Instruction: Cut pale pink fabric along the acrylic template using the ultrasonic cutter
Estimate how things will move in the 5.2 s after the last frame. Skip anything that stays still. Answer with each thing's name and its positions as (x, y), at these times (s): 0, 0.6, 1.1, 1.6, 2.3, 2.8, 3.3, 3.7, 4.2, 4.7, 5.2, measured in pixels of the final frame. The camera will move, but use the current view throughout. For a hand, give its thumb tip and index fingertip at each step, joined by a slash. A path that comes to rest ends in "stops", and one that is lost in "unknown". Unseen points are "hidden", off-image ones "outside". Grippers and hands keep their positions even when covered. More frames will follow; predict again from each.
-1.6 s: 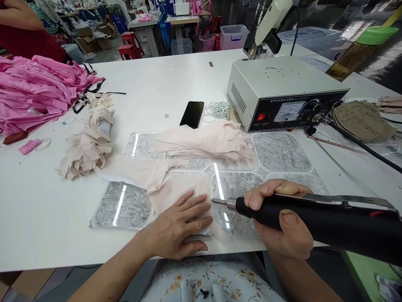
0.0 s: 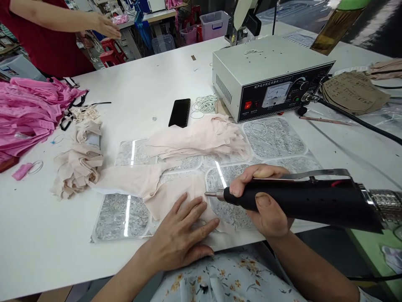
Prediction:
black handheld ultrasonic cutter: (305, 200) (304, 199) (301, 197) (301, 198) (299, 200) (308, 236) (317, 238) (326, 241) (313, 243) (285, 240) (282, 239)
right hand: (256, 192)/(260, 179) (256, 192)/(259, 177) (255, 190)/(258, 176) (255, 190)/(257, 177) (257, 190)/(258, 176) (300, 240)/(283, 218) (300, 238)/(284, 218) (302, 240)/(287, 219) (299, 240)/(283, 220) (287, 240)/(278, 220) (278, 236)/(271, 221)

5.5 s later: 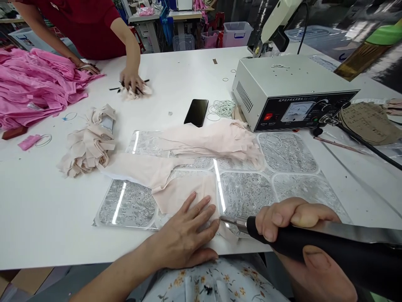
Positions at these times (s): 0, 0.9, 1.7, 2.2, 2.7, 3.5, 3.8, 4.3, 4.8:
black handheld ultrasonic cutter: (333, 243) (329, 234) (370, 244) (349, 238) (295, 241) stops
pale pink layered fabric piece: (167, 181) (167, 181) (166, 184) (165, 184) (160, 188) (144, 215) (118, 188) (133, 189) (141, 171)
left hand: (217, 256)/(220, 223) (217, 255)/(221, 223) (199, 238)/(210, 212) (177, 229)/(187, 211) (172, 221)/(178, 222) (152, 219)/(151, 212) (117, 182)/(121, 188) (125, 168)/(125, 175) (152, 151)/(156, 150)
right hand: (312, 243)/(307, 233) (300, 224)/(296, 216) (328, 212)/(331, 204) (351, 210)/(338, 187) unknown

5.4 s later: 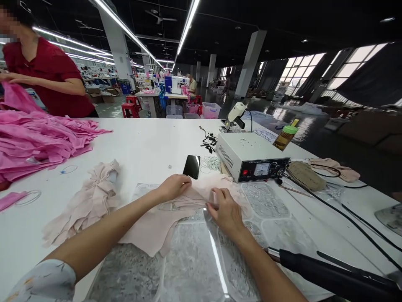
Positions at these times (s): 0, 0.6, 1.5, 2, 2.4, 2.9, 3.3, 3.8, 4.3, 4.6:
black handheld ultrasonic cutter: (330, 276) (330, 276) (330, 276) (365, 291) (356, 277) (335, 259) (324, 248) (325, 251) (323, 245) (322, 245)
pale pink thin fabric piece: (202, 189) (204, 273) (208, 266) (204, 262) (204, 259) stops
left hand: (192, 185)/(190, 187) (183, 274)/(177, 283) (217, 271)/(235, 264) (220, 273)/(233, 262) (220, 272)/(235, 260) (220, 272)/(234, 260) (221, 273)/(232, 262) (221, 276)/(231, 264) (225, 275)/(236, 265) (226, 276)/(237, 264)
right hand: (212, 201)/(211, 190) (229, 267)/(222, 271) (265, 262)/(255, 254) (306, 285)/(304, 274) (350, 279)/(342, 254) (341, 258)/(316, 242) (325, 252)/(312, 240) (335, 260)/(319, 243) (330, 255)/(315, 239) (332, 255)/(315, 239)

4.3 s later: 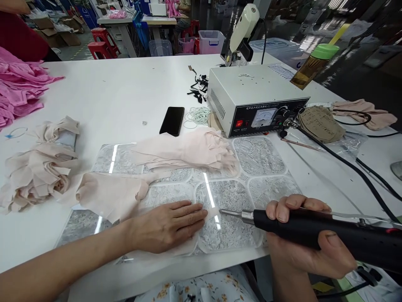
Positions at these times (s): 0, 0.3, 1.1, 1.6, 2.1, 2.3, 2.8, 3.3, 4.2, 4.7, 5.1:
black handheld ultrasonic cutter: (323, 231) (323, 231) (325, 231) (324, 231) (329, 236) (329, 237) (333, 239) (330, 236) (327, 234) (335, 242) (332, 239)
left hand: (191, 236)/(205, 225) (191, 237)/(206, 225) (193, 237)/(207, 226) (197, 234)/(210, 224) (199, 226)/(212, 222) (197, 227)/(213, 223) (197, 229)/(212, 223) stops
right hand: (324, 231)/(307, 209) (328, 232)/(308, 209) (329, 234)/(309, 211) (330, 233)/(307, 211) (336, 236)/(314, 213) (334, 238)/(313, 214) (340, 239)/(318, 216) (335, 237)/(315, 213) (330, 235)/(311, 211) (341, 243)/(318, 218) (336, 241)/(314, 218)

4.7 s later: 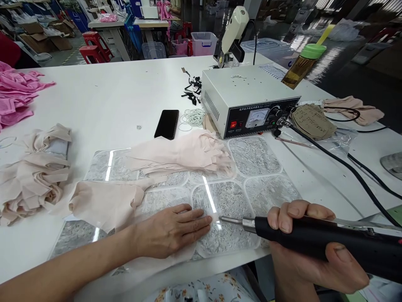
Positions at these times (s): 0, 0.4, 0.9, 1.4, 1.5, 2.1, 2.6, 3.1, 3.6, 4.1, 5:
black handheld ultrasonic cutter: (330, 241) (327, 239) (327, 238) (319, 233) (319, 233) (325, 237) (326, 241) (325, 242) (323, 248) (329, 252) (323, 248)
pale pink thin fabric piece: (168, 228) (167, 228) (167, 228) (167, 228) (167, 228) (166, 229) (165, 229) (164, 230) (151, 256) stops
left hand: (194, 237)/(210, 229) (194, 237)/(210, 229) (195, 236)/(210, 230) (195, 236)/(210, 230) (195, 237)/(210, 231) (195, 235)/(210, 230) (196, 237)/(211, 230) (195, 236)/(211, 229) (189, 219)/(205, 211) (169, 138)/(162, 128) (183, 232)/(202, 228)
right hand: (335, 243)/(313, 219) (330, 242)/(308, 218) (331, 241)/(310, 218) (322, 236)/(305, 212) (322, 236)/(305, 214) (324, 235)/(309, 220) (325, 244)/(310, 224) (321, 244)/(308, 227) (321, 245)/(309, 224) (332, 253)/(314, 230) (328, 253)/(314, 230)

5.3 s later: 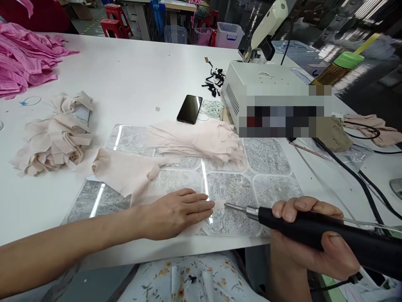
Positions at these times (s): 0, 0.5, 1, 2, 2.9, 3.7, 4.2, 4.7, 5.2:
black handheld ultrasonic cutter: (323, 232) (324, 234) (309, 228) (312, 239) (316, 242) (311, 238) (334, 256) (344, 259) (342, 259)
pale pink thin fabric piece: (173, 208) (171, 208) (168, 208) (167, 210) (167, 219) (174, 217) (188, 201) (200, 201) (198, 199)
left hand: (196, 218)/(215, 215) (194, 220)/(209, 217) (194, 221)/(210, 218) (193, 222)/(209, 217) (183, 204)/(192, 201) (172, 212)/(176, 200) (188, 203)/(197, 195) (199, 230)/(209, 218) (198, 247)/(212, 224)
right hand: (327, 234)/(317, 216) (326, 237)/(318, 217) (305, 228)/(299, 209) (311, 241)/(303, 222) (314, 243)/(309, 228) (327, 243)/(321, 227) (344, 259)/(331, 236) (344, 260)/(328, 235) (349, 265)/(333, 244)

